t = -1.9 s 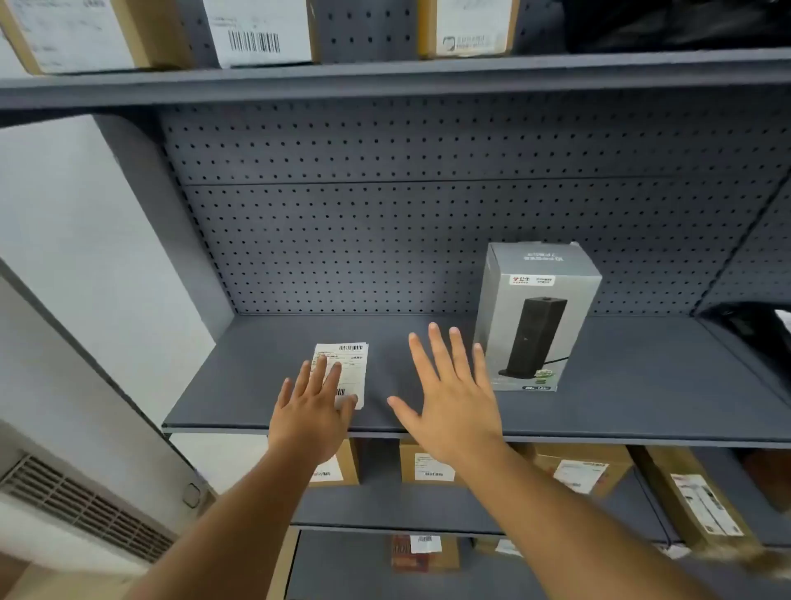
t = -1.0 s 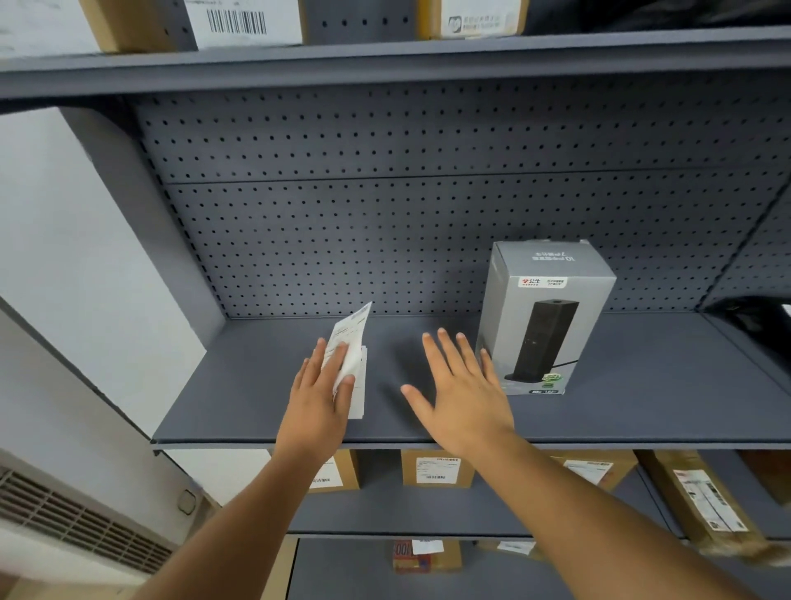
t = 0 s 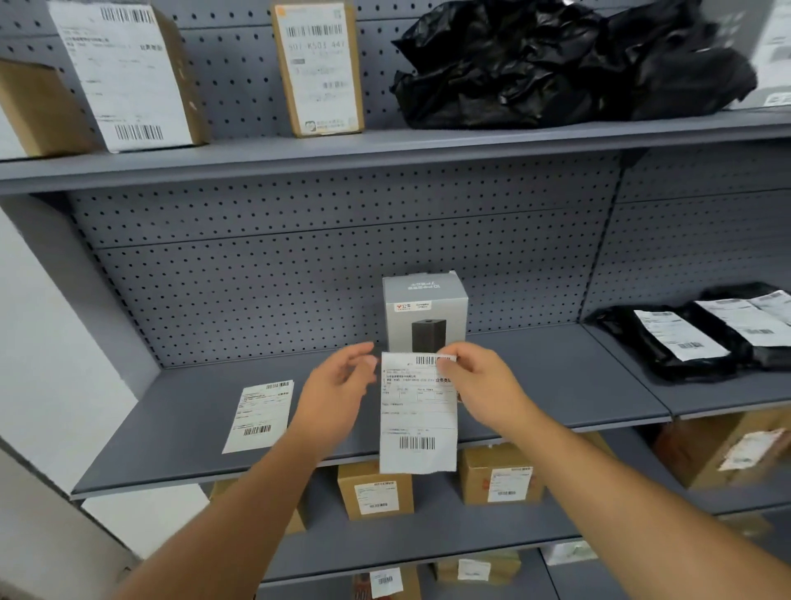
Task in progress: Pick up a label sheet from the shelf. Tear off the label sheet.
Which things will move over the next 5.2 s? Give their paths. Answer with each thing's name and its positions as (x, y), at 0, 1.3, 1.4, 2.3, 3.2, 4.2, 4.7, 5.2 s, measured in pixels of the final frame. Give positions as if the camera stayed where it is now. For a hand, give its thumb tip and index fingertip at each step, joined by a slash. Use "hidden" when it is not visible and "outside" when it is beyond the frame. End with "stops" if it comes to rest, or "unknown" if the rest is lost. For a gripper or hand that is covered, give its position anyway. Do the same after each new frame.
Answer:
white printed shipping label: (418, 412) (465, 417) (465, 416) (445, 428) (411, 403) (429, 389) (427, 381) (425, 362)
white label backing paper: hidden hidden hidden hidden hidden (417, 384) (392, 379) (355, 380)
left hand: (370, 357)/(373, 342) (408, 393)/(415, 397) (406, 392)/(415, 397) (418, 385)/(430, 393) (418, 371)/(428, 379) (404, 370)/(407, 382) (362, 377)/(365, 391) (317, 386)/(318, 401)
right hand: (443, 359)/(433, 370) (456, 352)/(446, 363) (456, 352)/(446, 363) (439, 372)/(441, 342) (430, 371)/(424, 380) (450, 366)/(444, 379) (466, 362)/(458, 374) (478, 357)/(467, 364)

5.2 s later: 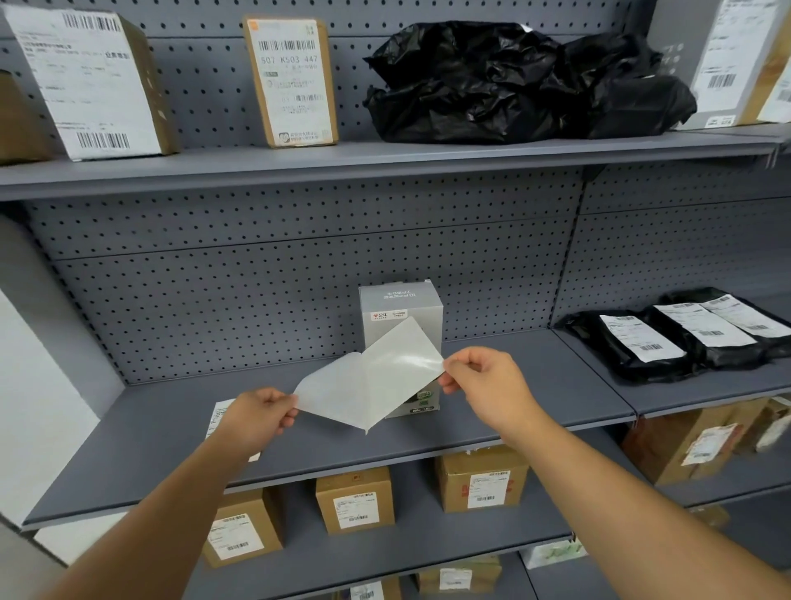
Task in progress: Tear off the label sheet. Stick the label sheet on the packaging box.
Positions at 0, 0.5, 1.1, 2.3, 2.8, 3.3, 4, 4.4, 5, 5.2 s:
white printed shipping label: (402, 370) (402, 380) (440, 387) (402, 389) (415, 375) (434, 374) (416, 358) (416, 342) (406, 343) (406, 343)
white label backing paper: (332, 391) (318, 404) (300, 430) stops
left hand: (293, 398)/(295, 413) (271, 404)/(273, 418) (272, 398)/(274, 404) (402, 398)/(396, 391) (389, 375)/(390, 380) (395, 369)/(399, 368) (384, 376)/(370, 324) (383, 349)/(377, 322) (384, 337)/(371, 318) (380, 342)/(370, 320)
right hand: (454, 364)/(443, 371) (465, 363)/(451, 370) (473, 359)/(461, 366) (431, 361)/(419, 367) (448, 357)/(448, 348) (466, 361)/(461, 368) (447, 350)/(442, 354) (445, 336)/(440, 342) (433, 333)/(429, 339) (432, 333)/(428, 338)

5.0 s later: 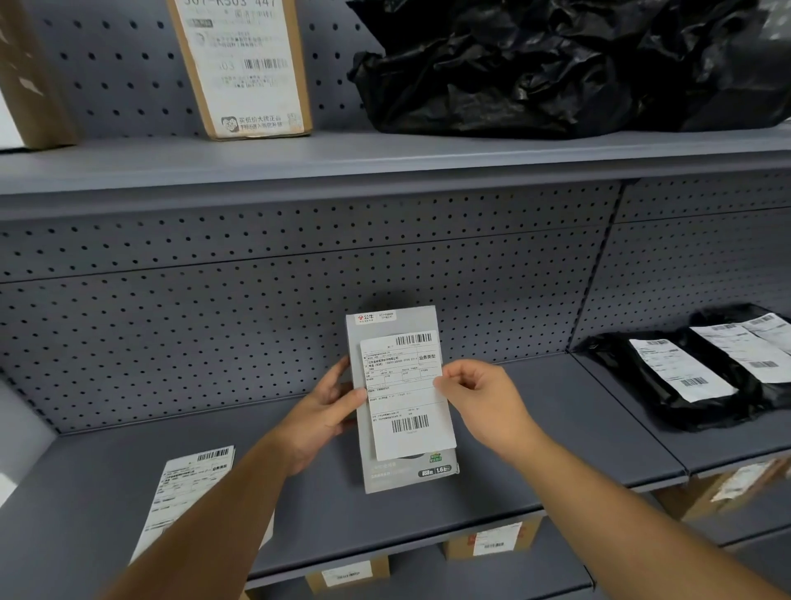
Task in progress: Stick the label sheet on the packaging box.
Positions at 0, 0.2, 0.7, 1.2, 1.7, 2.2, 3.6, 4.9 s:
left hand: (378, 394)/(361, 355) (373, 392)/(360, 358) (371, 393)/(358, 358) (370, 393)/(359, 359) (369, 397)/(367, 363) (403, 372)/(369, 342) (381, 385)/(371, 344) (414, 432)/(382, 348)
right hand: (441, 381)/(435, 389) (440, 380)/(435, 388) (436, 379)/(430, 387) (435, 379)/(428, 386) (411, 365)/(448, 326) (408, 368)/(436, 324) (432, 380)/(434, 338) (428, 402)/(446, 338)

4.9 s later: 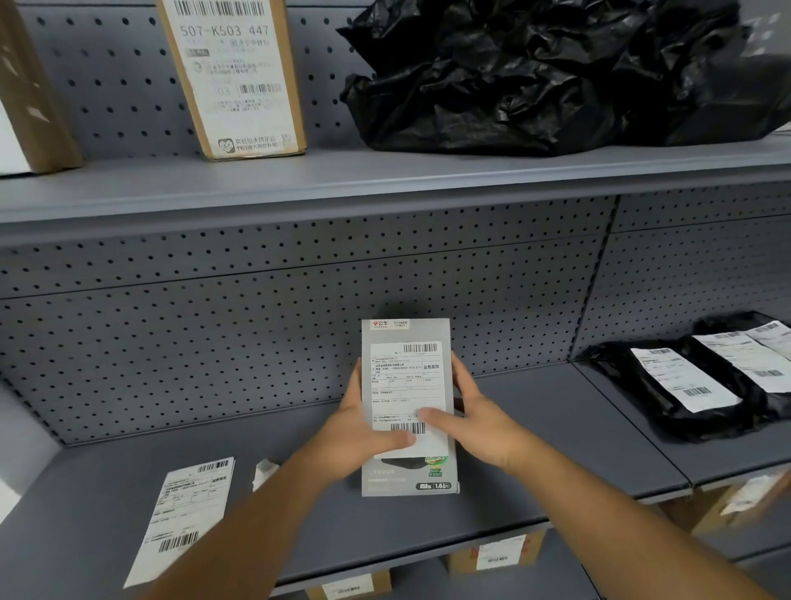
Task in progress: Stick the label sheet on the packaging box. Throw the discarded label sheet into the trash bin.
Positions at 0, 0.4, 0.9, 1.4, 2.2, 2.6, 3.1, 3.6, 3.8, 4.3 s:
white printed shipping label: (409, 400) (413, 401) (415, 401) (413, 405) (414, 421) stops
white label backing paper: (263, 475) (263, 475) (263, 475) (263, 475) (263, 475) (263, 475) (263, 475) (263, 475) (263, 475) (295, 485)
left hand: (410, 443)/(379, 359) (384, 410)/(374, 362) (402, 460)/(371, 365) (380, 407)/(363, 362) (381, 431)/(370, 364) (356, 466)/(323, 405) (315, 553)/(261, 485) (260, 560)/(223, 501) (265, 550)/(228, 510) (229, 556)/(232, 544)
right hand: (425, 414)/(443, 349) (435, 410)/(443, 353) (441, 450)/(451, 353) (435, 417)/(445, 355) (439, 439)/(446, 363) (441, 475)/(468, 393) (429, 549)/(459, 453) (342, 562)/(371, 466) (323, 562)/(355, 468) (316, 567)/(353, 474)

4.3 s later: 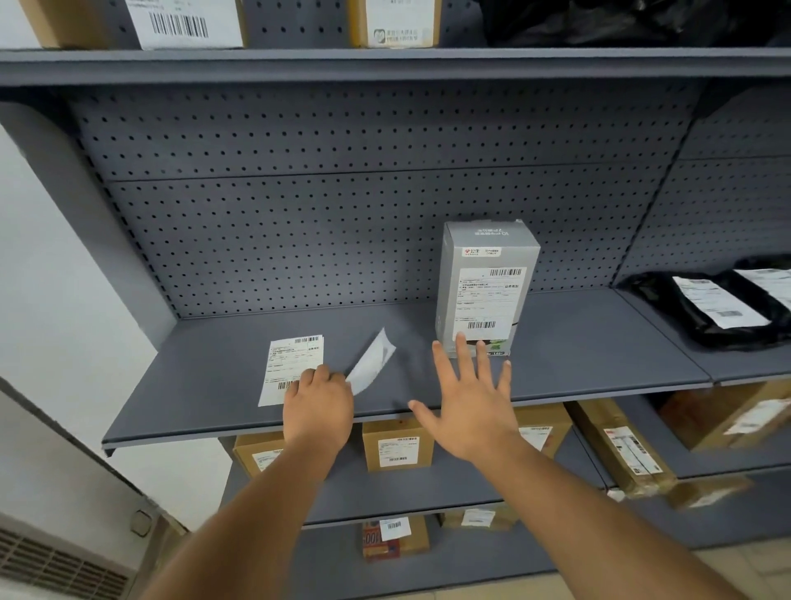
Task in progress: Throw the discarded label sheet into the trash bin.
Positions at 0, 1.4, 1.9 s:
white label backing paper: (370, 362) outside outside
left hand: (338, 391)/(336, 386) outside outside
right hand: (413, 394)/(439, 336) outside/(193, 542) outside

